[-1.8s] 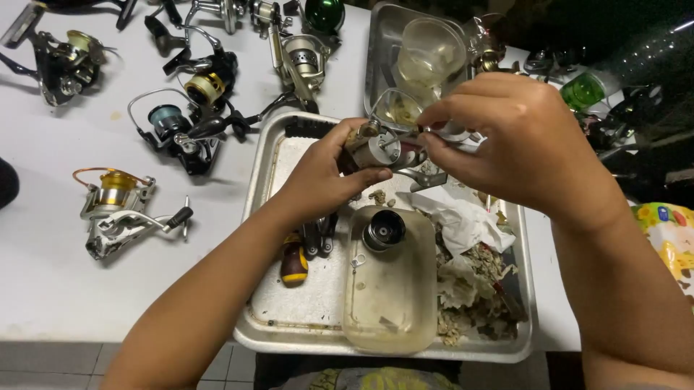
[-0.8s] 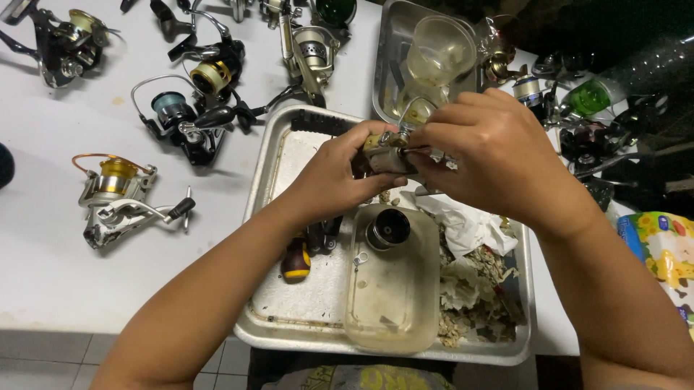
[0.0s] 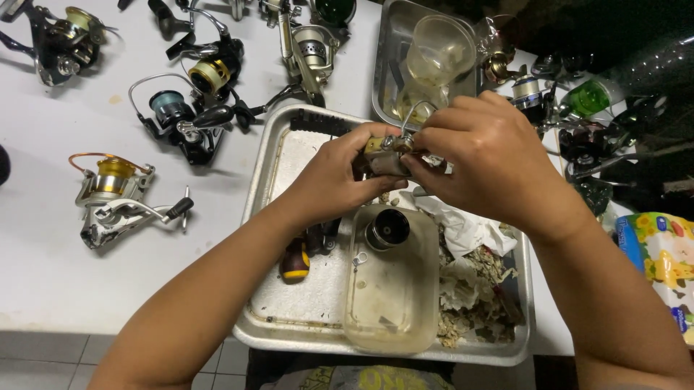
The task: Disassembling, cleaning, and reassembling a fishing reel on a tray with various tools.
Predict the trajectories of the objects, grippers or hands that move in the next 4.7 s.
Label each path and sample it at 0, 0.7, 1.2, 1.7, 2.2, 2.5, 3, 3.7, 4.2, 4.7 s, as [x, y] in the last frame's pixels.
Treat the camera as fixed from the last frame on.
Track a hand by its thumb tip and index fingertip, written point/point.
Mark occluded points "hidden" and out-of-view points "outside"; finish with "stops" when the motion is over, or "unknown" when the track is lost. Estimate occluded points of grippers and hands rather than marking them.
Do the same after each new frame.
right hand: [405, 157]/[419, 153] [409, 162]/[421, 148] [406, 165]/[418, 145] [406, 163]/[430, 156] [406, 161]/[426, 155] [401, 160]/[420, 154] [423, 161]/[425, 151] [408, 162]/[416, 145] stops

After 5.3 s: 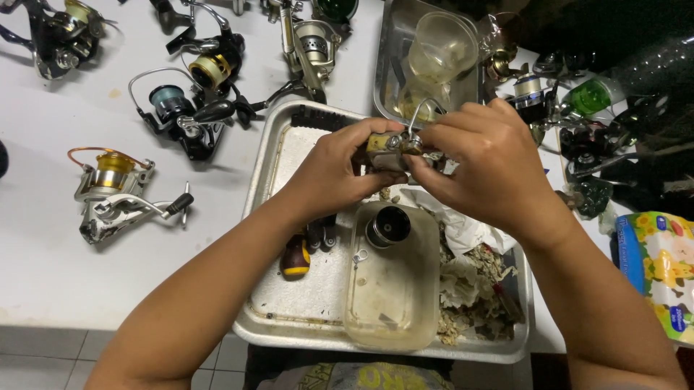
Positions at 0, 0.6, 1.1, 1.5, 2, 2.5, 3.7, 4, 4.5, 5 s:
silver spinning fishing reel: [387, 152] [387, 152] [388, 151] [386, 151] [389, 153] [388, 154] [388, 156] [385, 144] [380, 135] [378, 125]
white tissue sheet: [466, 231] [466, 231] [466, 231] [466, 231] [466, 231] [466, 231] [466, 231] [466, 231] [448, 216] [484, 223]
left hand: [401, 182]/[402, 129] [402, 182]/[402, 130] [404, 182]/[402, 131] [400, 181]/[402, 129] [399, 181]/[402, 132] [399, 183]/[402, 134] [396, 186]/[400, 139] [399, 173]/[391, 125] [399, 157]/[383, 116] [401, 151]/[381, 111]
right hand: [409, 156]/[417, 146] [411, 163]/[416, 145] [411, 156]/[419, 143] [409, 149]/[428, 151] [410, 154]/[425, 149] [409, 154]/[422, 150] [403, 146]/[427, 155] [501, 161]/[504, 147] [461, 227]/[464, 222] [511, 234]/[509, 226]

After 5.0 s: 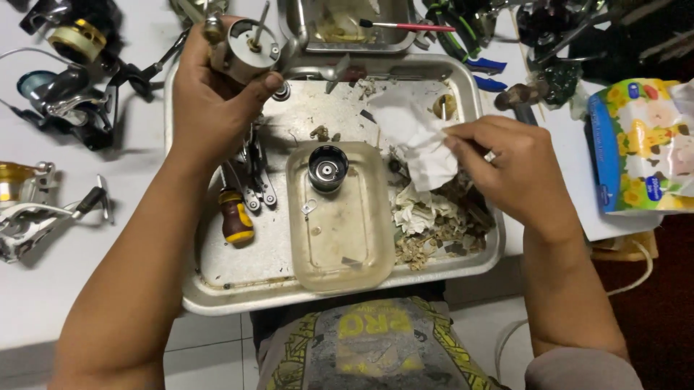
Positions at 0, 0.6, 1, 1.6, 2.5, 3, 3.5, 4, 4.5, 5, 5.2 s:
silver spinning fishing reel: [247, 52] [234, 42] [193, 31] [189, 26] [191, 33] [206, 34] [209, 34] [218, 36] [240, 61] [256, 74] [257, 78]
white tissue sheet: [418, 139] [420, 198] [420, 198] [400, 189] [461, 151] [419, 120] stops
small metal wrench: hidden hidden hidden hidden [401, 167] [425, 159] [452, 150] [483, 76] [375, 42] [283, 33] [273, 52]
left hand: [283, 77]/[250, 33] [262, 67]/[231, 48] [210, 37]/[189, 20] [202, 28]/[189, 20] [206, 38]/[177, 3] [226, 41]/[194, 14] [232, 44]/[196, 17] [246, 53]/[204, 17] [285, 87]/[238, 40] [294, 91]/[264, 34] [298, 93]/[272, 41]
right hand: [447, 143]/[446, 135] [453, 136]/[439, 99] [388, 109]/[370, 84] [406, 215]/[404, 158] [488, 154]/[482, 103] [390, 169]/[406, 172] [449, 156]/[447, 127] [473, 93]/[470, 52] [397, 80]/[373, 26] [333, 73]/[288, 19] [322, 87]/[279, 42]

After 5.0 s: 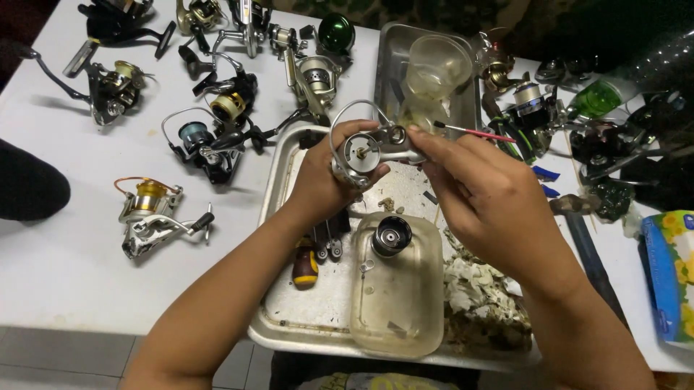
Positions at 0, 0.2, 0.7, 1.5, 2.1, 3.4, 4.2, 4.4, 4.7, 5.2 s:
silver spinning fishing reel: [361, 155] [362, 158] [360, 159] [366, 167] [362, 163] [363, 162] [362, 162] [363, 161] [363, 154] [383, 163]
small metal wrench: [403, 139] [390, 148] [387, 184] [396, 165] [376, 178] [389, 168] [380, 178] [383, 174] [414, 180] [473, 277]
left hand: [386, 172]/[374, 130] [390, 174]/[380, 135] [375, 163]/[376, 130] [384, 176]/[382, 138] [378, 162]/[373, 129] [381, 165]/[377, 133] [379, 164]/[374, 132] [380, 167]/[377, 134] [370, 157]/[367, 125] [404, 190]/[390, 148]
right hand: [432, 170]/[411, 132] [420, 178]/[398, 144] [392, 207]/[376, 165] [418, 188]/[390, 168] [388, 221]/[369, 172] [407, 198]/[389, 168] [390, 214]/[372, 179] [393, 214]/[378, 172] [420, 209]/[411, 163] [473, 291]/[464, 273]

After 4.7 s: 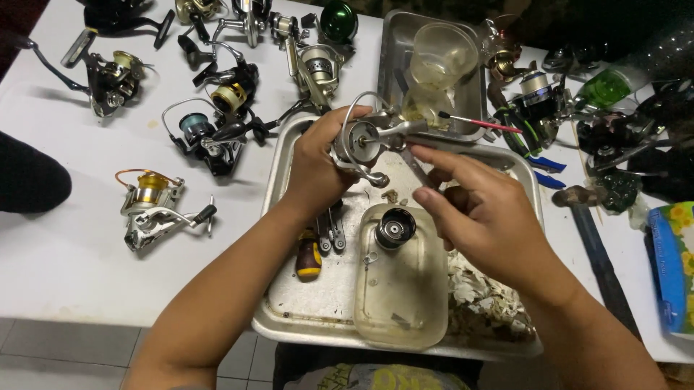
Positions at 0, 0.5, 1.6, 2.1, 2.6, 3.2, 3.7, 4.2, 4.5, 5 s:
silver spinning fishing reel: [363, 144] [384, 153] [531, 160] [541, 188] [565, 192] [543, 192] [533, 194] [523, 196] [535, 194] [598, 191]
small metal wrench: [415, 168] [473, 267] [563, 304] stops
left hand: [371, 147]/[368, 114] [406, 181]/[391, 138] [442, 233]/[449, 228] [432, 214]/[444, 189] [393, 206]/[384, 217] [405, 216]/[394, 227] [462, 279]/[465, 248] [455, 231]/[472, 220] [416, 233]/[425, 226] [402, 250]/[416, 213]
right hand: [421, 199]/[412, 153] [475, 282]/[466, 264] [644, 198]/[590, 249] [633, 240]/[588, 284] [678, 256]/[622, 298] [652, 246]/[609, 294] [619, 239]/[581, 286] [572, 241]/[548, 285] [645, 240]/[603, 288] outside/[691, 294]

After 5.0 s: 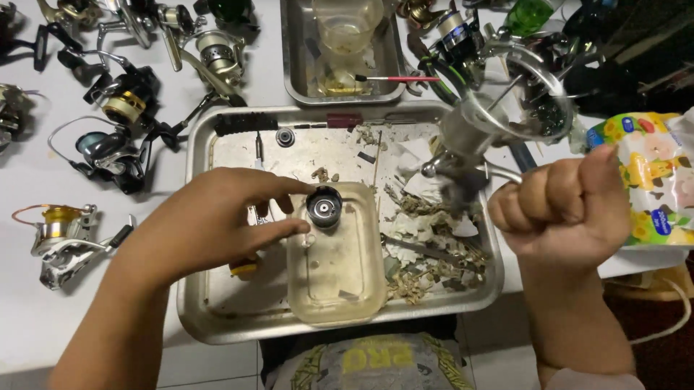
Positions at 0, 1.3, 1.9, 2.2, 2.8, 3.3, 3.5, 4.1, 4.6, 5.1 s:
silver spinning fishing reel: [473, 130] [454, 131] [402, 159] [401, 156] [419, 160] [422, 159] [406, 163] [388, 188] [378, 194] [374, 195]
left hand: [303, 232]/[318, 190] [279, 214]/[276, 175] [373, 229]/[391, 189] [381, 229]/[387, 194] [313, 203]/[322, 189] [368, 271]/[371, 272] [392, 287]/[395, 274] [349, 199]/[362, 167] [347, 198]/[350, 192] [342, 196]/[348, 176]
right hand: [611, 150]/[572, 216] [592, 139]/[559, 208] [493, 170]/[483, 229] [483, 172]/[474, 228] [516, 200]/[496, 256] [537, 185]/[512, 245] [499, 191]/[484, 246] [509, 201]/[497, 264] [493, 208]/[485, 269] [479, 208]/[483, 264]

